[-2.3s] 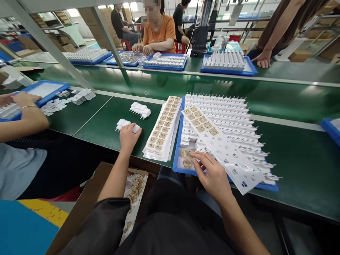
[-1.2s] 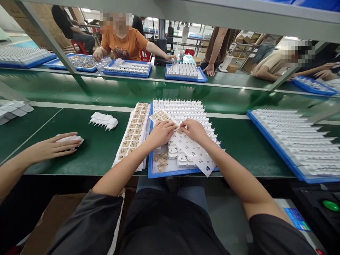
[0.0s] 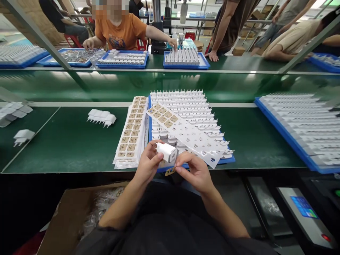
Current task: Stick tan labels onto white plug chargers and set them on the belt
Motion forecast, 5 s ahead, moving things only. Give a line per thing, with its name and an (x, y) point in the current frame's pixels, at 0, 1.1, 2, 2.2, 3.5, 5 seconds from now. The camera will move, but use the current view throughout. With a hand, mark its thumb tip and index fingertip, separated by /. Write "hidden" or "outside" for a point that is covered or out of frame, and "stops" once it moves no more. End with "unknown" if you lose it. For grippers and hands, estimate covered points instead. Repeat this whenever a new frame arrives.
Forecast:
white plug charger: (167, 152) (167, 159) (167, 160) (167, 160) (167, 157) (135, 153)
tan label: (170, 171) (172, 162) (169, 162) (169, 162) (168, 162) (161, 151)
left hand: (162, 152)/(161, 142) (170, 169)/(170, 152) (172, 169)/(171, 152) (171, 169)/(171, 153) (172, 163)/(168, 157) (142, 158)/(137, 147)
right hand: (177, 168)/(178, 168) (177, 157)/(177, 156) (173, 157)/(175, 157) (173, 157)/(174, 157) (168, 158)/(171, 155) (167, 147)/(163, 147)

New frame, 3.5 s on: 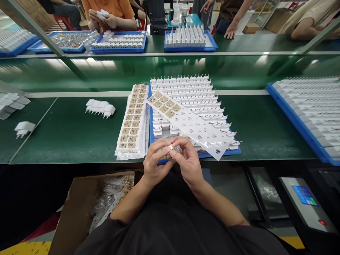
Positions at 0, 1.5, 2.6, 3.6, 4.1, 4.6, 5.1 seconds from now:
white plug charger: (169, 150) (137, 145) (75, 134) stops
white plug charger: hidden hidden hidden hidden (157, 132) (165, 148) (166, 149)
tan label: (170, 155) (163, 143) hidden hidden hidden hidden hidden
tan label: hidden hidden hidden (177, 111) (175, 155) (167, 161) (170, 157)
partly used label sheet: (188, 124) (188, 124) (180, 117) (188, 125) (186, 123) stops
left hand: (174, 155)/(171, 150) (143, 150)/(137, 139) (147, 120)/(148, 118) (165, 109)/(169, 105) (159, 137)/(159, 133) (161, 153)/(162, 142) (166, 156)/(163, 142)
right hand: (171, 151)/(173, 148) (169, 138)/(165, 139) (180, 113)/(176, 111) (181, 105)/(180, 107) (183, 151)/(182, 153) (173, 154)/(173, 155) (175, 150)/(176, 150)

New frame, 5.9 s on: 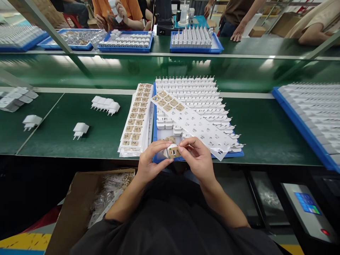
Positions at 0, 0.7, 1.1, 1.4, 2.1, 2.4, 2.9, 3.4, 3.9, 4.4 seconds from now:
white plug charger: (171, 150) (170, 151) (169, 150) (169, 148) (169, 148) (170, 148) (166, 149) (134, 142) (79, 126) (79, 128)
tan label: (173, 152) (171, 152) (170, 152) (170, 150) (172, 155) (173, 155) (166, 153) hidden hidden hidden
partly used label sheet: (191, 123) (191, 123) (191, 123) (191, 123) (191, 123) (191, 123) (191, 123) (191, 123) (186, 119) (189, 120)
left hand: (172, 159)/(170, 146) (171, 159)/(170, 146) (171, 159)/(167, 147) (170, 157)/(164, 147) (176, 157)/(171, 158) (175, 158)/(171, 158) (169, 158)/(163, 147) (139, 146)/(131, 137) (89, 121)/(82, 124) (151, 120)/(152, 117)
right hand: (180, 147)/(181, 148) (175, 148)/(178, 148) (179, 145)/(179, 145) (171, 155)/(173, 144) (174, 149)/(175, 148) (177, 148)/(177, 149) (173, 154)/(171, 156) (175, 131)/(170, 129) (197, 129)/(195, 129) (191, 122)/(187, 119)

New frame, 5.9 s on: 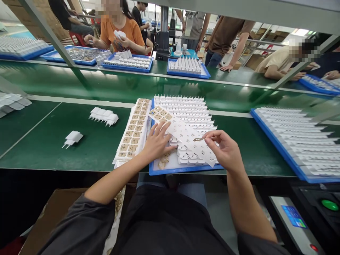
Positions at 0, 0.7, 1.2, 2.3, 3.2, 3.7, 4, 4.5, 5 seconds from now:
white plug charger: hidden (171, 151) (171, 154) (171, 160) (172, 158) (173, 156) (175, 157) (174, 159) (170, 158)
tan label: (199, 139) (170, 168) (172, 167) (173, 161) (170, 160) (170, 161) (173, 165) (171, 165) (169, 163)
left hand: (176, 145)/(171, 138) (166, 150)/(167, 144) (164, 157)/(165, 148) (168, 169)/(166, 155) (168, 167)/(164, 155) (171, 167)/(166, 159) (173, 166)/(169, 166) (171, 169)/(166, 162) (169, 169)/(164, 160)
right hand: (206, 139)/(206, 140) (176, 164)/(176, 164) (177, 161)/(178, 162) (179, 156)/(180, 156) (179, 155)/(180, 153) (175, 159)/(174, 154) (175, 159)/(175, 158) (176, 161)/(172, 155) (174, 158)/(173, 157)

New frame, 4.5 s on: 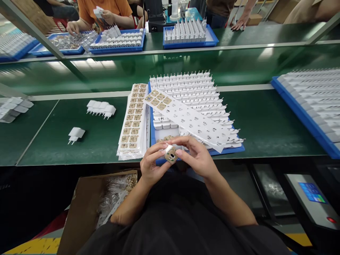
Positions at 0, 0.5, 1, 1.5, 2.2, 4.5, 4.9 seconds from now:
white plug charger: (170, 152) (167, 150) (165, 156) (166, 156) (163, 153) (82, 132) (82, 132)
tan label: (171, 156) (168, 154) (169, 163) (169, 164) (174, 169) hidden hidden
left hand: (173, 159)/(165, 153) (171, 159)/(162, 152) (169, 162)/(164, 166) (172, 163)/(162, 163) (166, 160)/(154, 154) (114, 122)/(115, 117) (155, 104)/(159, 100)
right hand: (175, 152)/(171, 145) (173, 149)/(171, 148) (174, 159)/(174, 158) (176, 163)/(170, 167) (175, 161)/(175, 163) (128, 175)/(121, 179) (165, 103)/(162, 102)

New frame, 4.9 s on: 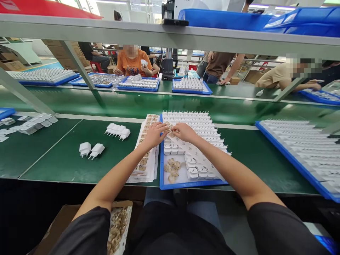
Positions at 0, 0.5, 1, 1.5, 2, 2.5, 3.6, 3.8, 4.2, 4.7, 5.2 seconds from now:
white plug charger: hidden hidden hidden (165, 160) (176, 172) (177, 175) (177, 176) (177, 176) (178, 176) (177, 172) (177, 172)
tan label: hidden (171, 130) (194, 147) (183, 179) (180, 184) (183, 180) (179, 177) (179, 177) (178, 178) (178, 174) (180, 178)
left hand: (167, 132)/(170, 130) (167, 133)/(170, 131) (169, 142)/(167, 137) (165, 160)/(160, 156) (171, 174)/(173, 166) (177, 183)/(177, 168) (178, 183)/(179, 169) (178, 183)/(180, 169) (177, 182)/(179, 170) (178, 179)/(175, 169) (179, 180)/(179, 177)
right hand: (174, 133)/(172, 132) (173, 133)/(171, 133) (200, 145)/(199, 146) (189, 179)/(188, 180) (184, 178)/(184, 178) (187, 176)/(188, 176) (183, 173)/(184, 173) (182, 173)/(184, 173) (182, 171)/(182, 173) (180, 175)/(181, 169) (181, 173)/(183, 172)

